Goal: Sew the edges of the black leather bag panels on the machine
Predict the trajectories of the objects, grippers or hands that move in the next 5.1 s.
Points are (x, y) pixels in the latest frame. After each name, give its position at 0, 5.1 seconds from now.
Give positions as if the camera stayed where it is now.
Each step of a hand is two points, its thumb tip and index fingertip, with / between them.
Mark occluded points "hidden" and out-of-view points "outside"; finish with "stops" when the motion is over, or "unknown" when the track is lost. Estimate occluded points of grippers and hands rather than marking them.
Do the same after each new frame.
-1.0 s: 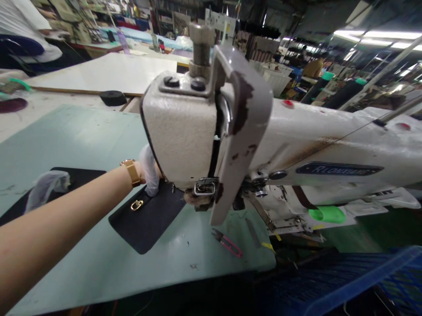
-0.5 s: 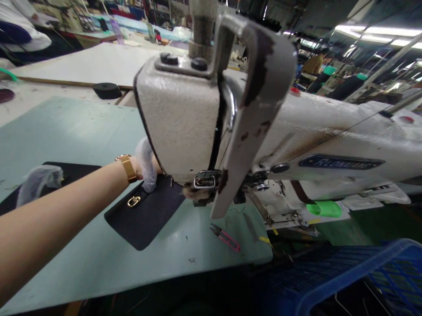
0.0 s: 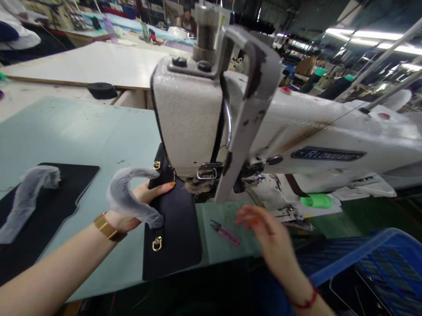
black leather bag panel with wrapped handle: (173, 213) (169, 203)
left hand: (175, 185)/(177, 176) (167, 168)/(165, 169)
right hand: (260, 214)/(246, 208) (191, 221)/(180, 223)

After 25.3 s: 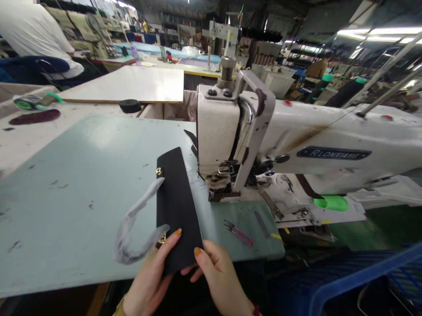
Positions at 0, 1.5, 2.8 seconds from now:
black leather bag panel with wrapped handle: (178, 211) (190, 193) (182, 179)
left hand: (180, 231)/(181, 232) (198, 188)/(199, 189) (195, 185)/(195, 185)
right hand: (194, 245)/(184, 256) (207, 199)/(202, 218) (203, 194)/(194, 210)

